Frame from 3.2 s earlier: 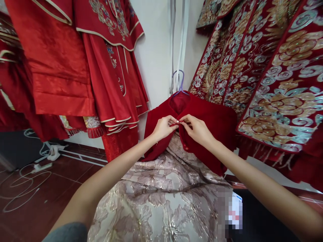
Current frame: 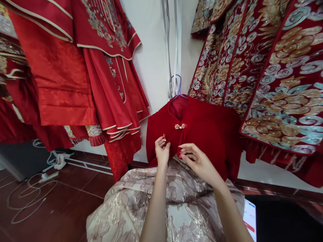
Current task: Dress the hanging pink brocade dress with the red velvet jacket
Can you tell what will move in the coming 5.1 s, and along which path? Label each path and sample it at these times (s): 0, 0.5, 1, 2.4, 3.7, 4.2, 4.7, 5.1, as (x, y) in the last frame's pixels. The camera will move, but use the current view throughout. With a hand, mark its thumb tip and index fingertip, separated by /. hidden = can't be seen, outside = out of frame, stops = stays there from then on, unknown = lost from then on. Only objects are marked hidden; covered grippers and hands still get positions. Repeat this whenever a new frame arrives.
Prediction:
left hand: (168, 143)/(163, 138) (166, 141)/(164, 137) (167, 142)/(165, 138) (163, 142)/(162, 139) (197, 165)/(195, 167) (186, 160)/(186, 159) (177, 158)/(175, 152) (170, 167)/(168, 157)
right hand: (182, 155)/(180, 148) (170, 138)/(168, 137) (171, 138)/(169, 138) (178, 144)/(175, 142) (207, 144)/(209, 144) (187, 160)/(189, 155) (178, 166)/(178, 162) (179, 169)/(176, 165)

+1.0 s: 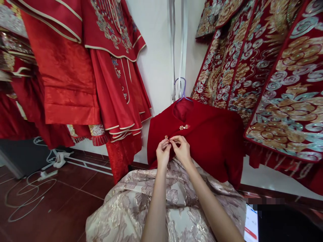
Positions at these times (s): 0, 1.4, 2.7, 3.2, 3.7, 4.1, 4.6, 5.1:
left hand: (170, 144)/(168, 139) (165, 144)/(164, 141) (200, 169)/(198, 170) (189, 163)/(188, 162) (180, 160)/(177, 154) (172, 169)/(170, 159) (172, 167)/(172, 161) (174, 163)/(173, 161)
right hand: (173, 140)/(171, 140) (181, 146)/(178, 144) (210, 147)/(212, 148) (190, 163)/(192, 157) (181, 168)/(181, 164) (181, 172)/(179, 167) (178, 161)/(175, 160) (177, 160)/(173, 158)

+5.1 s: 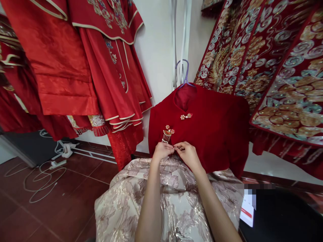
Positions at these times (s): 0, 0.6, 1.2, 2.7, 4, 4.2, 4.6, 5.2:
left hand: (175, 152)/(174, 150) (171, 150)/(171, 145) (166, 141)/(167, 139) (179, 151)/(176, 149) (169, 131)/(171, 129) (169, 131)/(170, 130) (172, 131)/(172, 131) (171, 129)/(172, 130)
right hand: (177, 148)/(174, 147) (177, 149)/(176, 147) (201, 139)/(199, 136) (181, 151)/(179, 147) (183, 151)/(189, 149) stops

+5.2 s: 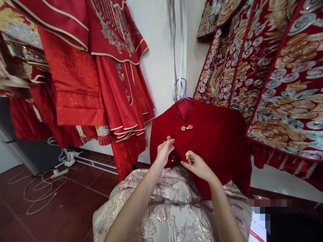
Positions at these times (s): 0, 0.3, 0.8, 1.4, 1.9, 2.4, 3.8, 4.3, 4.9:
red velvet jacket: (199, 137) (198, 137) (201, 138) (198, 133) (189, 138) (188, 138) (191, 119) (192, 117) (155, 153)
pink brocade dress: (174, 203) (174, 203) (174, 203) (174, 203) (174, 203) (174, 203) (174, 203) (174, 203) (180, 190)
purple wire hanger: (184, 97) (184, 97) (184, 97) (184, 97) (184, 97) (184, 97) (184, 97) (184, 97) (186, 108)
left hand: (172, 140)/(173, 141) (178, 134)/(180, 138) (189, 130)/(189, 128) (190, 130)/(190, 129) (188, 130)/(190, 131) (191, 131)/(190, 131) (178, 137)/(175, 136) unknown
right hand: (182, 162)/(188, 161) (184, 166)/(191, 164) (193, 170)/(201, 168) (193, 149)/(197, 140) (214, 116)/(220, 111) (212, 108)/(217, 101) (195, 129)/(203, 115) (221, 111)/(227, 109) unknown

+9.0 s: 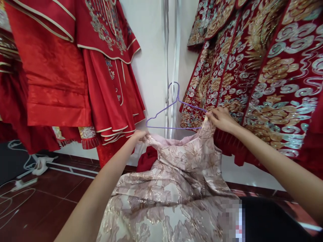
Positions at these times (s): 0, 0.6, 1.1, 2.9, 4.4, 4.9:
red velvet jacket: (147, 160) (147, 160) (147, 160) (152, 158) (151, 152) (150, 145)
pink brocade dress: (177, 188) (177, 182) (175, 183) stops
left hand: (149, 134)/(147, 134) (146, 121)/(144, 122) (142, 124)/(140, 124) (155, 136)/(158, 142) (152, 133)/(152, 133) (151, 123)/(149, 123)

